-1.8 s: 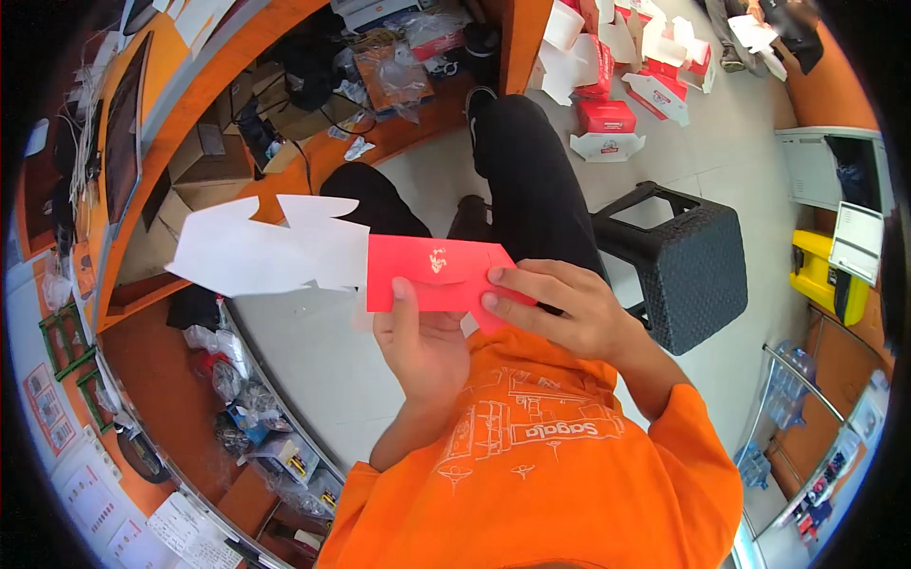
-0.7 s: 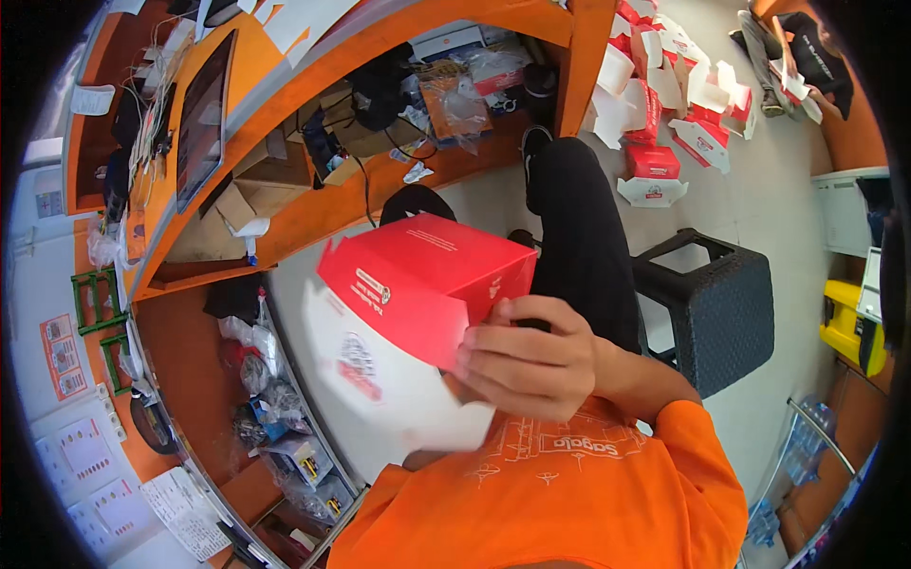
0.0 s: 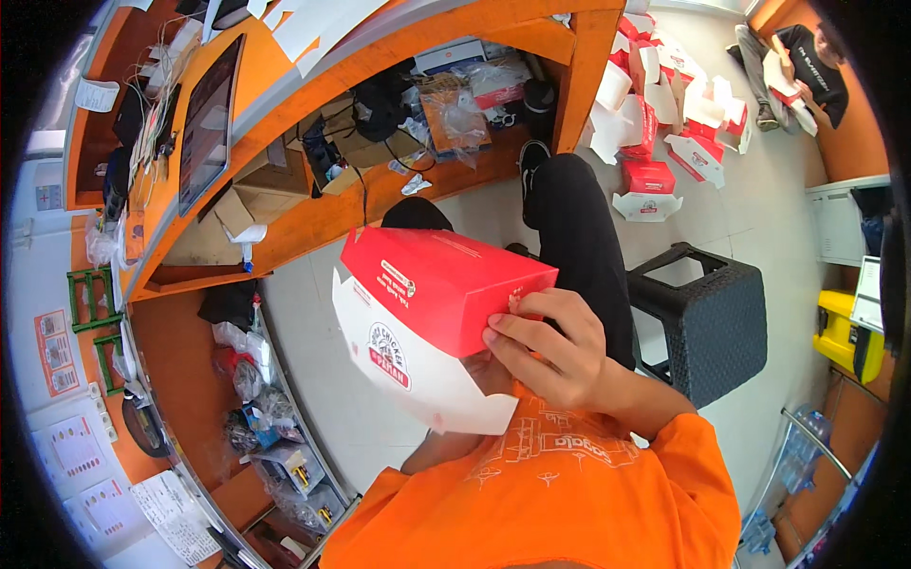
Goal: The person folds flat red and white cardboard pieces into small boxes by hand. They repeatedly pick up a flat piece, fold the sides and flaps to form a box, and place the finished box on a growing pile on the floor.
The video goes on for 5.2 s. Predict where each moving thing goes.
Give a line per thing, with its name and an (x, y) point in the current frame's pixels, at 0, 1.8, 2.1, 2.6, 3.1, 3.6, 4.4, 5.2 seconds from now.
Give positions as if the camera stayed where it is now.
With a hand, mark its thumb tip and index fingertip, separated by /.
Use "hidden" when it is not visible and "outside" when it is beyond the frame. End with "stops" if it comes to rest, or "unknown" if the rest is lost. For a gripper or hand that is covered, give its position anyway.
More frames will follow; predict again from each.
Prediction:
red and white cardboard box: (434, 313) (580, 242) (585, 260) (569, 279) (569, 282) (578, 285) (693, 85) hidden
red and white cardboard box: (330, 28) (330, 28) (330, 28) (330, 28) (330, 28) (330, 28) (330, 28) outside
left hand: (525, 335)/(500, 290) (490, 315)/(515, 281) (484, 329)/(515, 289) (522, 319)/(521, 273) (520, 313)/(518, 271) (528, 311)/(517, 279) (392, 108)/(374, 69) (293, 18)/(298, 4)
right hand: (511, 356)/(497, 333) (577, 233)/(570, 207) (557, 260)/(546, 243) (546, 302)/(530, 280) (570, 285)/(568, 250) (564, 304)/(557, 295) (663, 140)/(665, 124) (613, 269)/(619, 258)

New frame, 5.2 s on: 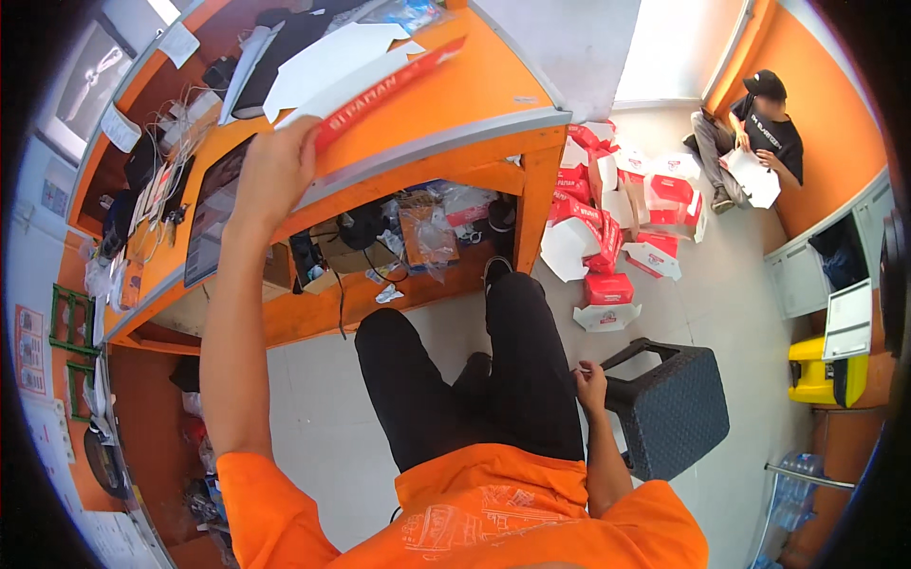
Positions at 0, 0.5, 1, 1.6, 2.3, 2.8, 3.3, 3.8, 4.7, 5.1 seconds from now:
red and white cardboard box: (363, 83) (484, 354) (487, 363) (470, 361) (480, 359) (445, 333) (386, 384) (384, 365) (409, 382) (460, 369)
left hand: (310, 136)/(315, 122) (433, 467)/(438, 458) (435, 437)/(403, 410) (486, 429)/(455, 396) (522, 367)/(499, 341) (474, 358)/(475, 344) (451, 410)/(458, 391) (490, 412)/(473, 385) (486, 394)/(459, 359) (482, 404)/(453, 363)
right hand: (574, 372)/(581, 361) (586, 347)/(573, 342) (551, 404)/(582, 339) (499, 415)/(514, 372) (553, 427)/(560, 400) (528, 422)/(519, 403) (493, 426)/(476, 408) (459, 436)/(439, 426) (471, 421)/(454, 395) (516, 376)/(512, 349)

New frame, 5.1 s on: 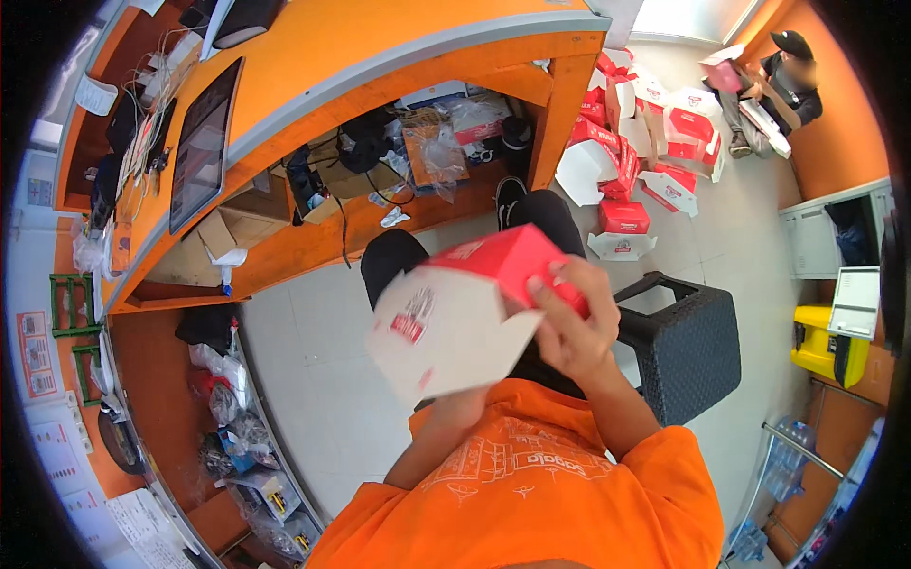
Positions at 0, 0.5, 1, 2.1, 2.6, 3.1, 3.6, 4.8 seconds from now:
red and white cardboard box: (477, 299) (526, 279) (565, 289) (577, 313) (582, 308) (586, 314) (590, 322) (656, 285)
left hand: (500, 337)/(466, 291) (454, 307)/(395, 290) (480, 325)/(497, 298) (530, 343)/(524, 297) (516, 323)/(510, 284) (528, 329)/(519, 291) (529, 354)/(516, 314) (614, 207)/(618, 208)
right hand: (540, 306)/(538, 275) (597, 312)/(603, 286) (550, 317)/(551, 299) (566, 334)/(614, 297) (576, 330)/(567, 305) (564, 334)/(563, 320) (552, 348)/(552, 322) (689, 336)/(693, 332)

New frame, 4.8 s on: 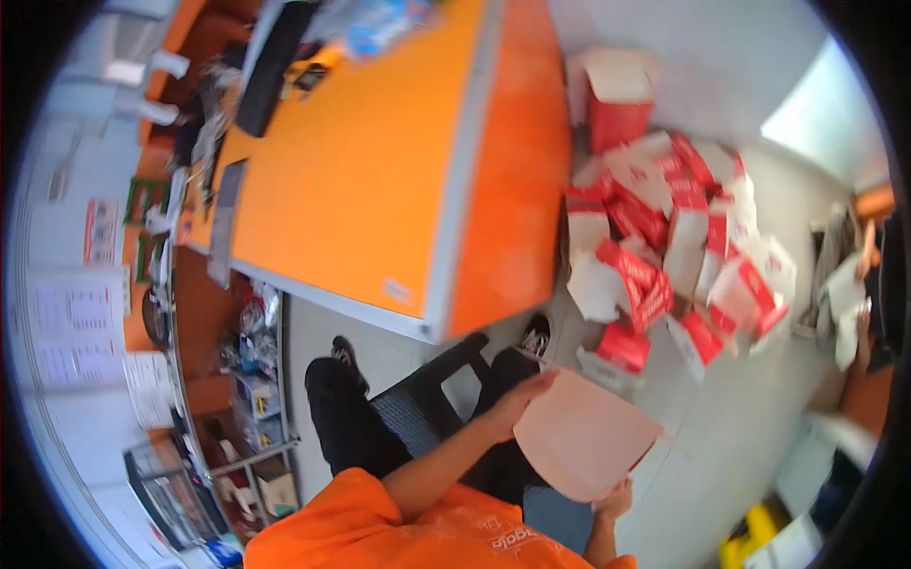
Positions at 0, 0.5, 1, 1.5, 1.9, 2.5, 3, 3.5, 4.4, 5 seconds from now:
red and white cardboard box: (584, 434) (538, 409) (468, 471) (473, 509) (487, 490) (432, 468) (427, 420) (420, 456) (459, 420) (438, 429)
red and white cardboard box: (604, 282) (604, 282) (604, 282) (604, 282) (604, 282) (604, 282) (604, 282) (608, 273) (594, 354) (433, 466)
left hand: (547, 376)/(566, 370) (472, 399)/(502, 386) (426, 494)/(435, 470) (435, 525)/(429, 514) (450, 515)/(453, 497) (414, 500)/(419, 475) (417, 444)/(414, 433) (388, 452)/(389, 448) (444, 457)/(432, 455) (438, 457)/(439, 454)
right hand: (607, 479)/(617, 476) (629, 455)/(637, 451) (459, 446)/(451, 417) (466, 463)/(457, 461) (485, 450)/(479, 449) (452, 469)/(440, 437) (443, 413)/(445, 389) (581, 272)/(581, 265) (657, 369)/(647, 343) (438, 466)/(422, 456)

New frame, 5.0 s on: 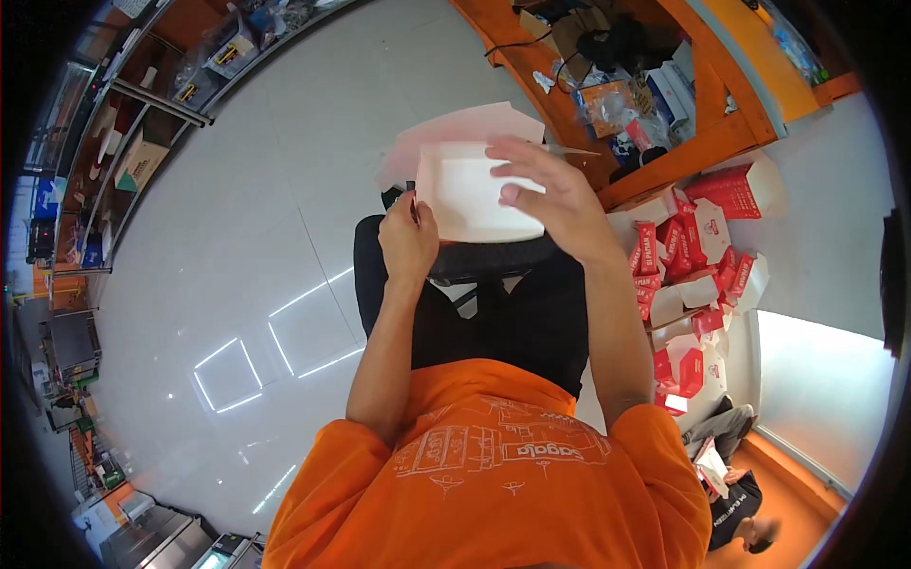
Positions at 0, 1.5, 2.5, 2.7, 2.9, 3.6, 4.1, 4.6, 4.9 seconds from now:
red and white cardboard box: (463, 178) (445, 183) (457, 175) (451, 172) (444, 179) (439, 193) (444, 195) (442, 200) (452, 206)
red and white cardboard box: (481, 189) (441, 171) (451, 167) (444, 165) (436, 176) (427, 191) (431, 196) (428, 201) (441, 207)
left hand: (423, 204)/(419, 204) (390, 209)/(394, 212) (471, 220)/(488, 196) (469, 223)/(485, 201) (471, 231)/(488, 209) (470, 240)/(486, 217) (468, 247)/(489, 227) (464, 252)/(480, 233) (471, 211)/(468, 176)
right hand: (513, 190)/(499, 162) (511, 218)/(515, 188) (492, 215)/(499, 195) (489, 215)/(492, 200) (487, 214)/(490, 203) (489, 222)/(489, 213) (491, 229)/(492, 213) (488, 232)/(492, 217) (483, 239)/(480, 218)

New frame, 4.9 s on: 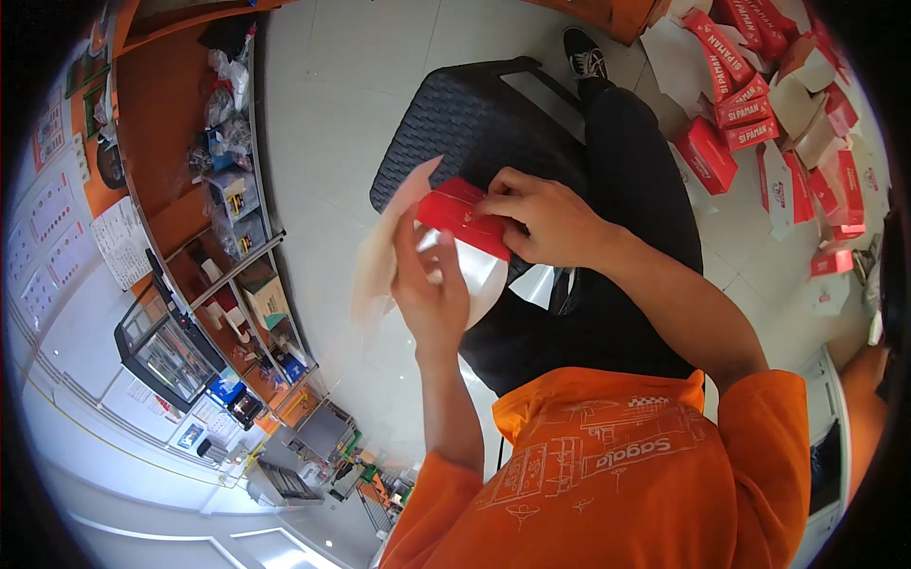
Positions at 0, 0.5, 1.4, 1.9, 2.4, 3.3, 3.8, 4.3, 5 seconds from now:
red and white cardboard box: (444, 245) (433, 252) (429, 263) (427, 267) (426, 274) (455, 228) (439, 227) (423, 243) (407, 280)
red and white cardboard box: (437, 252) (425, 259) (420, 270) (418, 272) (417, 281) (456, 224) (442, 231) (423, 249) (390, 295)
red and white cardboard box: (702, 158) (702, 158) (702, 158) (702, 158) (702, 158) (702, 158) (702, 158) (702, 158) (685, 170)
left hand: (462, 237)/(430, 204) (450, 219)/(442, 209) (456, 228)/(452, 226) (452, 239)/(449, 232) (462, 238)/(459, 233) (435, 263)/(423, 249) (403, 261)/(414, 258) (371, 273)/(384, 273) (355, 284)/(361, 289)
right hand: (509, 232)/(486, 215) (503, 245)/(484, 226) (479, 236)/(470, 221) (474, 245)/(468, 228) (473, 248)/(472, 233) (505, 193)/(495, 167) (495, 208)/(489, 189) (468, 231)/(462, 201) (682, 191)/(710, 198)

